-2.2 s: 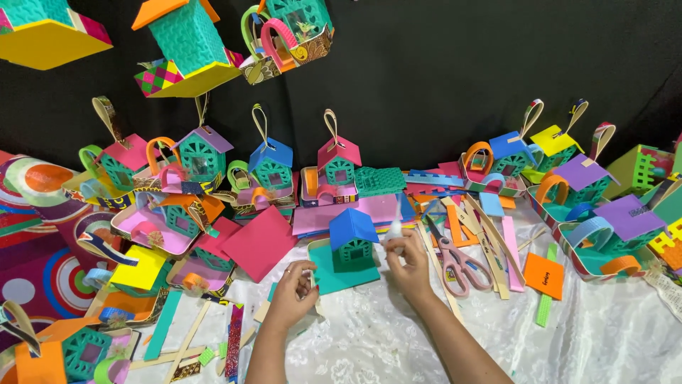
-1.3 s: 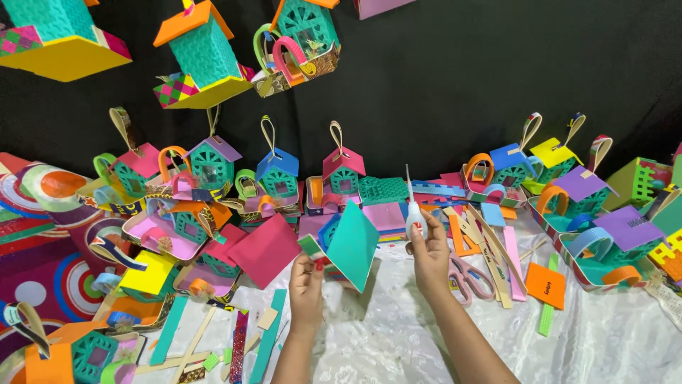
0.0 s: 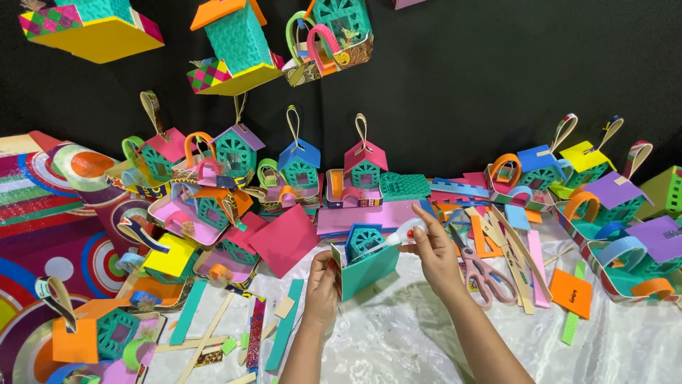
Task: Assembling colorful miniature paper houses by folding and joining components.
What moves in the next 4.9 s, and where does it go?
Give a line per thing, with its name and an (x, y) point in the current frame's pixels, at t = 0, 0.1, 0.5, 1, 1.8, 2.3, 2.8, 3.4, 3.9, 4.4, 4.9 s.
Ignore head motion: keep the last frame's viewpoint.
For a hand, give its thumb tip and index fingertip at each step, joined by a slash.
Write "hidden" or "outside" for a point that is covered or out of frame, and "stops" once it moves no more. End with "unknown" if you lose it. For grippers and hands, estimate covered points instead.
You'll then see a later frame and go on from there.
small white glue bottle: (407, 231) (404, 233) (397, 235) (394, 237) (395, 238) (397, 237) (395, 238) (406, 233) (403, 234) (390, 240) (403, 233)
right hand: (416, 229)/(413, 206) (412, 231)/(410, 207) (405, 235)/(403, 211) (402, 237)/(398, 213) (404, 237)/(399, 214) (405, 237)/(400, 213) (401, 239)/(396, 214) (412, 232)/(408, 208) (411, 232)/(407, 208) (397, 239)/(393, 216) (412, 231)/(408, 208)

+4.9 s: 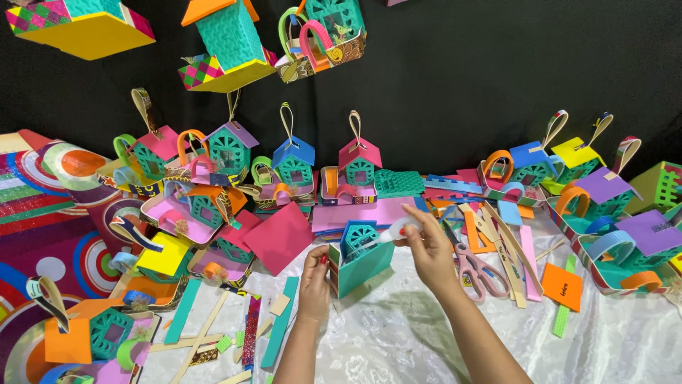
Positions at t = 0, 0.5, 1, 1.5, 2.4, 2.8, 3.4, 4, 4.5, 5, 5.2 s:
small white glue bottle: (399, 229) (428, 227) (430, 232) (429, 230) (427, 228) (424, 230) stops
left hand: (324, 261)/(327, 250) (337, 258)/(334, 246) (343, 262)/(354, 254) (362, 281)/(358, 256) (355, 268)/(359, 252) (354, 267)/(356, 251) (353, 267)/(355, 249) (352, 268)/(353, 249) (352, 267)/(351, 246) (350, 267)/(351, 245) (349, 270)/(341, 241)
right hand: (407, 228)/(404, 205) (429, 232)/(436, 222) (430, 235)/(435, 226) (425, 235)/(428, 224) (421, 236)/(427, 225) (418, 236)/(423, 228) (430, 227)/(435, 220) (364, 263)/(364, 252) (368, 260)/(358, 252) stops

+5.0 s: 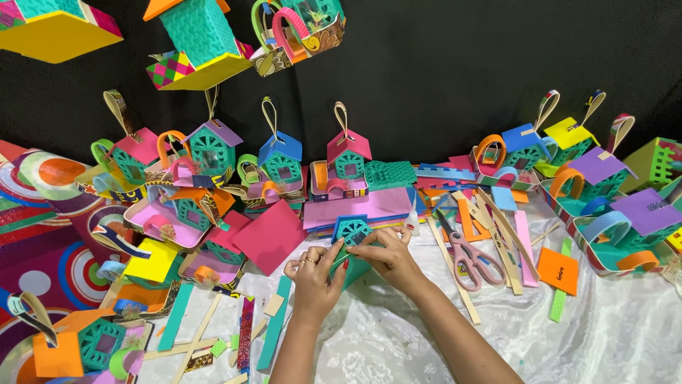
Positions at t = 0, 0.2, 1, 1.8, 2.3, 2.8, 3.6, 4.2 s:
left hand: (343, 263)/(342, 241) (342, 266)/(331, 237) (341, 266)/(339, 249) (341, 265)/(341, 252) (339, 265)/(340, 252) (343, 268)/(331, 254) (338, 267)/(339, 259) (337, 271)/(326, 248)
right hand: (363, 253)/(350, 250) (363, 252)/(350, 249) (364, 253)/(352, 244) (365, 252)/(352, 245) (364, 251)/(350, 249) (369, 250)/(350, 251) (377, 251)/(348, 254) (366, 255)/(345, 259)

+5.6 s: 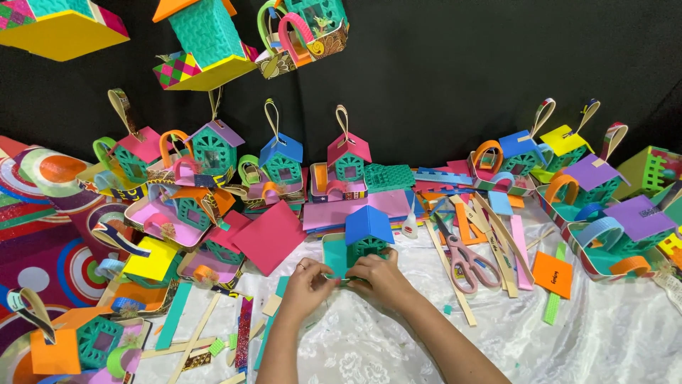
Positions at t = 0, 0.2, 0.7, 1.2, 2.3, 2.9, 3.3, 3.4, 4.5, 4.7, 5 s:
teal miniature house with blue roof on a teal base: (361, 243) (361, 242) (362, 242) (362, 241) (363, 244) (365, 246) (365, 246) (364, 244) (363, 226) (353, 232) (355, 236)
left hand: (337, 280)/(334, 275) (333, 287)/(330, 283) (337, 287)/(328, 284) (338, 285)/(326, 282) (349, 286)/(341, 267) (334, 277)/(325, 244) (329, 264)/(314, 240) (332, 265)/(313, 237) (339, 268)/(338, 265) (333, 265)/(331, 262) (351, 277)/(342, 253)
right hand: (349, 284)/(348, 279) (349, 283)/(349, 281) (350, 284)/(349, 280) (351, 280)/(349, 279) (373, 264)/(383, 272) (376, 253)/(387, 245) (384, 250)/(387, 236) (383, 249)/(387, 235) (389, 240)/(389, 224) (388, 246)/(381, 232) (378, 250)/(382, 241)

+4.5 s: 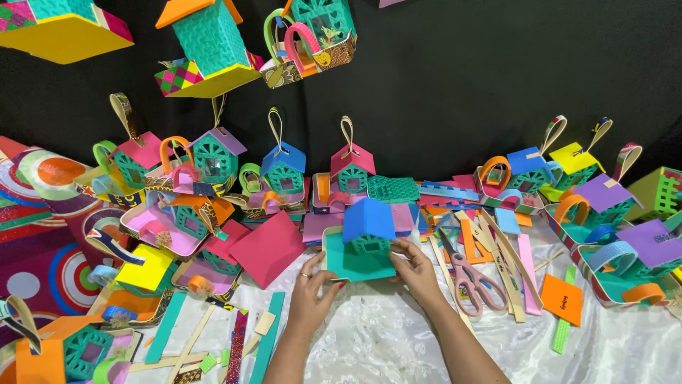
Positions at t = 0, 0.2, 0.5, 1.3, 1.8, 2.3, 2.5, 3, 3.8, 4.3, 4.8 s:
teal miniature house with blue roof on a teal base: (364, 240) (354, 247) (356, 250) (356, 261) (358, 272) (360, 278) (362, 270) (363, 261) (360, 266) (364, 260) (364, 260)
left hand: (339, 284)/(337, 281) (332, 281)/(330, 277) (351, 294)/(342, 269) (334, 296)/(326, 260) (319, 282)/(313, 262) (313, 271)/(311, 248) (321, 273)/(307, 245) (345, 293)/(332, 259) (336, 279)/(315, 246) (351, 298)/(336, 264) (351, 296)/(337, 270)
right hand: (392, 256)/(391, 239) (390, 262)/(383, 248) (380, 266)/(384, 256) (395, 255)/(382, 267) (388, 268)/(379, 256) (384, 259)/(382, 238) (385, 256)/(391, 230) (391, 260)/(383, 249) (391, 252)/(387, 239) (413, 246)/(412, 234) (416, 270)/(415, 260)

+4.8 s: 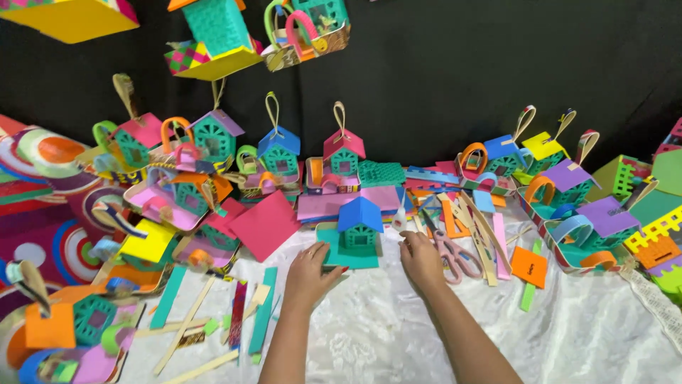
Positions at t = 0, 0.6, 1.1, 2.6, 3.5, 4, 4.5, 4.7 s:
bunch of beige strips with patterned backs: (486, 229) (486, 229) (486, 229) (476, 214) (480, 223) (475, 227) (489, 214) (429, 229)
left hand: (342, 268)/(329, 245) (289, 290)/(274, 272) (263, 305)/(260, 295) (336, 278)/(333, 261) (324, 285)/(316, 258) (328, 281)/(323, 268) stops
right hand: (402, 244)/(401, 235) (437, 269)/(432, 257) (441, 275)/(445, 263) (485, 235)/(472, 228) (479, 239)/(488, 235) (486, 240)/(497, 243) (487, 220)/(484, 222) (429, 244)/(428, 238)

